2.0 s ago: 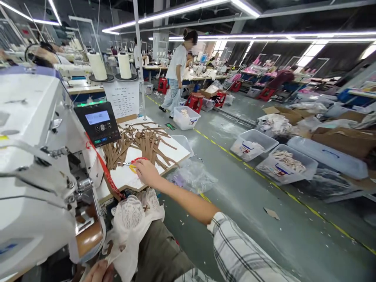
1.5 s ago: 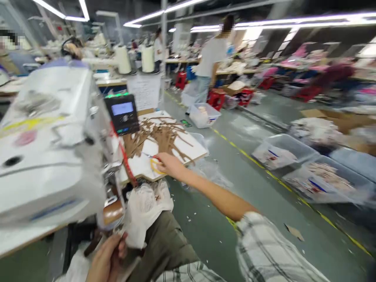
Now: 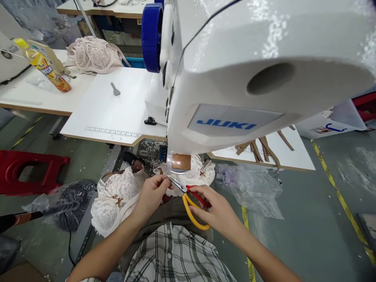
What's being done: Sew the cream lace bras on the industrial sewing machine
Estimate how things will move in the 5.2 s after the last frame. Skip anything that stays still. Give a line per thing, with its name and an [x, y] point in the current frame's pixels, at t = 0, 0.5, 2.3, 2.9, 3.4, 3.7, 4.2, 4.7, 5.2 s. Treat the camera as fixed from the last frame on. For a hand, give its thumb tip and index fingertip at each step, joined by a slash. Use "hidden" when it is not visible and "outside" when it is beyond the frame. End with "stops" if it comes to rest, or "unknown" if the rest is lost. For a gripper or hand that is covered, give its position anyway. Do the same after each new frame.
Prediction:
red and yellow scissors: [191, 200] [229, 158] hidden hidden hidden hidden [234, 115] stops
cream lace bra: [189, 174] [189, 176] [171, 171] [173, 173] [169, 172] [167, 171] [169, 168] [168, 168] [171, 181]
left hand: [171, 177]/[172, 187] [170, 175]/[170, 185] [182, 180]/[182, 158] [181, 177]/[180, 155] [182, 177]/[181, 157] [180, 177]/[181, 158] [181, 177]/[164, 152] [180, 174]/[163, 149] [199, 217]/[191, 187]
right hand: [192, 205]/[188, 191] [227, 162]/[227, 154] unknown

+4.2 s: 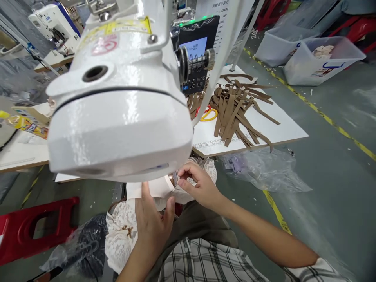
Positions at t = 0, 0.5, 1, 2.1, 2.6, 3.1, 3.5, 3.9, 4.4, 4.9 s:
cream lace bra: [164, 186] [166, 186] [175, 202] [180, 273] [189, 281] [199, 177] [185, 180] [183, 187] [207, 170] [207, 170]
cream lace bra: [122, 233] [122, 233] [122, 233] [122, 233] [122, 233] [122, 233] [122, 233] [131, 236] [190, 261] [221, 243]
left hand: [171, 198]/[145, 179] [169, 195]/[145, 176] [201, 236]/[180, 208] outside unknown
right hand: [178, 180]/[179, 178] [179, 180]/[180, 177] [192, 198]/[192, 201] outside outside [274, 163]/[271, 169] [203, 170]/[203, 163] [176, 185]/[180, 175] outside [224, 205]/[212, 207]

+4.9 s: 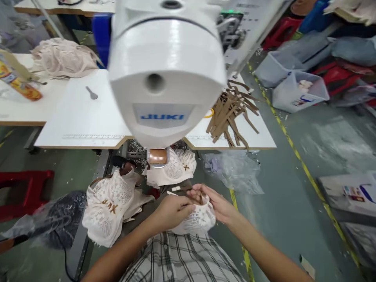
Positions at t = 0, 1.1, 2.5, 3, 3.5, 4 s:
cream lace bra: [193, 215] [221, 174] [243, 167] [243, 176] [243, 195] [179, 178]
left hand: [192, 208]/[190, 214] [166, 177]/[169, 175] [298, 241]/[300, 241] unknown
right hand: [204, 184]/[192, 187] [207, 168]/[201, 173] [180, 202]/[175, 199] unknown

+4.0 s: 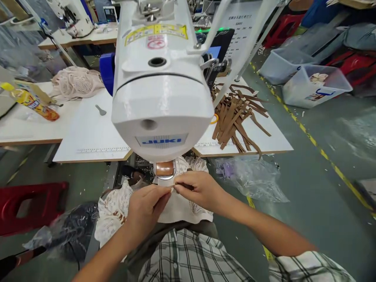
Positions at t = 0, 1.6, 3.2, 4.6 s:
cream lace bra: [181, 202] [176, 190] [188, 180] [157, 196]
left hand: [167, 195]/[171, 193] [151, 179]/[161, 170] [160, 177]/[165, 164] unknown
right hand: [176, 186]/[179, 194] [169, 171]/[167, 167] [175, 156]/[168, 149] [151, 186]/[148, 185]

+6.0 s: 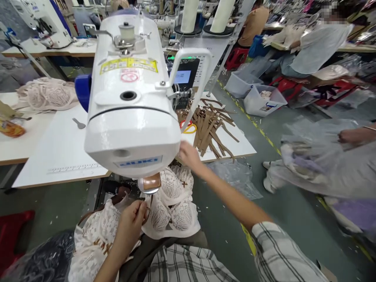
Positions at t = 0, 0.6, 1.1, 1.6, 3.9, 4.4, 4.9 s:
red and yellow scissors: [188, 127] [196, 191] [162, 220] [162, 222] hidden hidden hidden
cream lace bra: [172, 205] [161, 220] [159, 222] [155, 222] [168, 193] [167, 192] [163, 193]
left hand: [147, 203]/[145, 216] [135, 202]/[142, 207] [142, 209]/[145, 214] [142, 203]/[144, 212] [147, 190]/[150, 184] [145, 190]/[147, 184] [139, 189]/[140, 184]
right hand: [178, 152]/[170, 150] [196, 189]/[192, 179] [168, 221]/[162, 209] [168, 226]/[161, 210] unknown

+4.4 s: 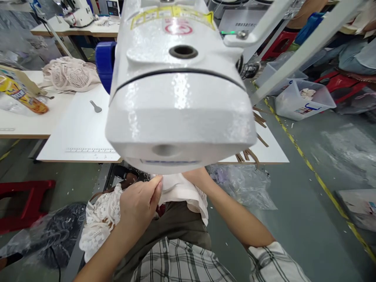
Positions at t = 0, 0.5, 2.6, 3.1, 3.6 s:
cream lace bra: [182, 190] [178, 190] hidden hidden [199, 200]

